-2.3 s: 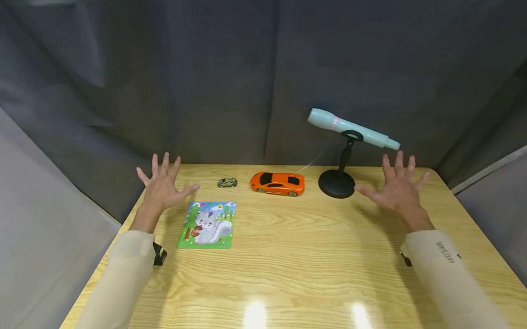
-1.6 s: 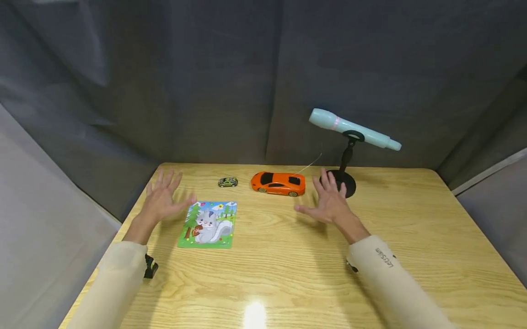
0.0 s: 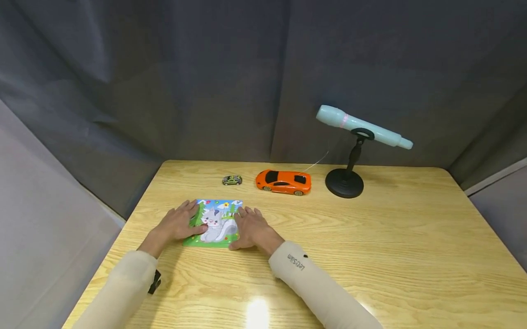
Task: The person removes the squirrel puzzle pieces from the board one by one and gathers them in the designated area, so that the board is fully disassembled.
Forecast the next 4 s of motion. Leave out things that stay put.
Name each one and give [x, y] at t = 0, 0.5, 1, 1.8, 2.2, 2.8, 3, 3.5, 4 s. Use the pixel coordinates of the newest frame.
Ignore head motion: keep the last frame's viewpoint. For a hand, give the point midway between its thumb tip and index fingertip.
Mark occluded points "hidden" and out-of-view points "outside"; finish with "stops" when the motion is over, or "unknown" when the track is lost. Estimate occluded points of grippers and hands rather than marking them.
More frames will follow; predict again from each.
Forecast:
squirrel puzzle board: [214, 223] [238, 222] [266, 221] [290, 224] stops
puzzle piece with sky and small trees: [233, 208] [255, 207] [282, 207] [305, 209] stops
puzzle piece with sky and squirrel ear: [218, 207] [240, 206] [267, 205] [290, 207] stops
puzzle piece with treetop and rainbow: [203, 207] [226, 206] [252, 206] [274, 207] stops
puzzle piece with squirrel tail: [230, 222] [254, 221] [282, 221] [306, 223] stops
puzzle piece with squirrel face: [215, 221] [239, 220] [267, 220] [290, 222] [290, 223] hidden hidden hidden hidden
left hand: [213, 214] [237, 213] [262, 213] [283, 215] [296, 217] [302, 231] stops
right hand: [241, 229] [266, 227] [293, 228] [317, 231] [316, 226] [316, 209] stops

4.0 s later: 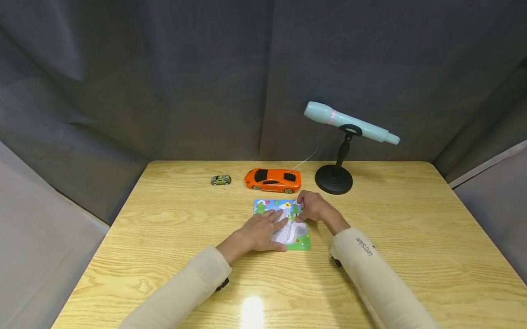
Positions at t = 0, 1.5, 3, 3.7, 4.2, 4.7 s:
puzzle piece with sky and small trees: [295, 209] [318, 207] [353, 209] stops
right hand: [304, 210] [329, 200] [359, 197] [326, 197] [300, 201] [294, 205]

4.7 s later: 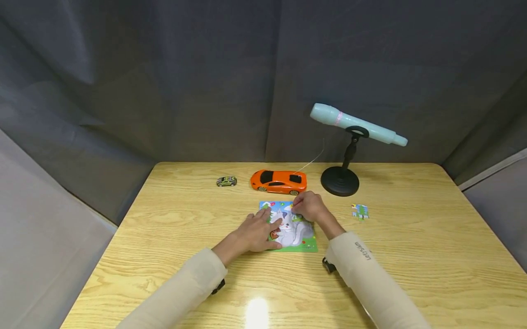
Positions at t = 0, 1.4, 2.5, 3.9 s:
puzzle piece with sky and squirrel ear: [287, 209] [284, 208] [334, 207] [338, 210]
right hand: [299, 206] [298, 203] [346, 201] [331, 198]

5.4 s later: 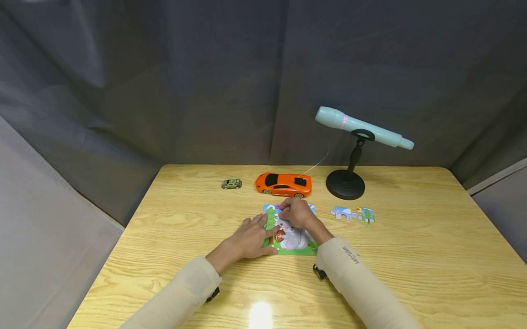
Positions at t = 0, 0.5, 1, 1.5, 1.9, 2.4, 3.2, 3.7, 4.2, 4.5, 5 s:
puzzle piece with treetop and rainbow: [274, 214] [275, 214] [275, 214] [279, 212] [302, 208] [319, 209] [325, 214] stops
right hand: [287, 211] [287, 208] [287, 205] [294, 202] [311, 199] [331, 201] [335, 205] [335, 206] [332, 203] [330, 204] [317, 215]

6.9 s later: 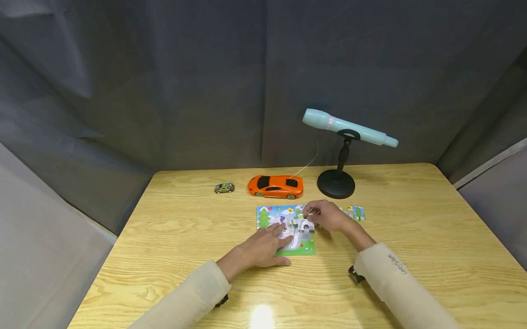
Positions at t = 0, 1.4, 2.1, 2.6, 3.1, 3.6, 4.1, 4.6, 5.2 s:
puzzle piece with squirrel tail: [304, 225] [362, 233] stops
puzzle piece with squirrel face: [287, 229] [287, 229] [287, 229] [287, 229] [287, 229] [285, 230] [282, 225] [299, 227] [332, 227]
right hand: [313, 215] [371, 226] [341, 215] [306, 215] [293, 219] [290, 220] [292, 216] [307, 212] [338, 213]

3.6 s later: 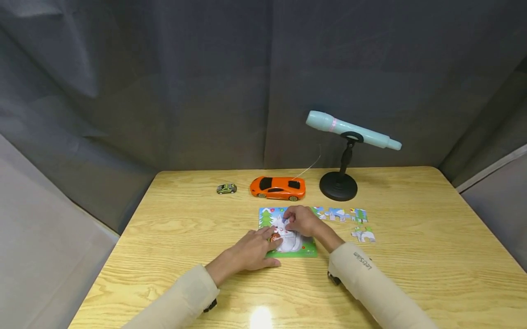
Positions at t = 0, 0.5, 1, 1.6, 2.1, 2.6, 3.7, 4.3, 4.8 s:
puzzle piece with squirrel face: [287, 231] [284, 226] [301, 228] [335, 229] [343, 236] stops
right hand: [293, 221] [294, 217] [309, 214] [340, 215] [347, 222] [346, 219] [286, 221] [282, 226] [283, 226]

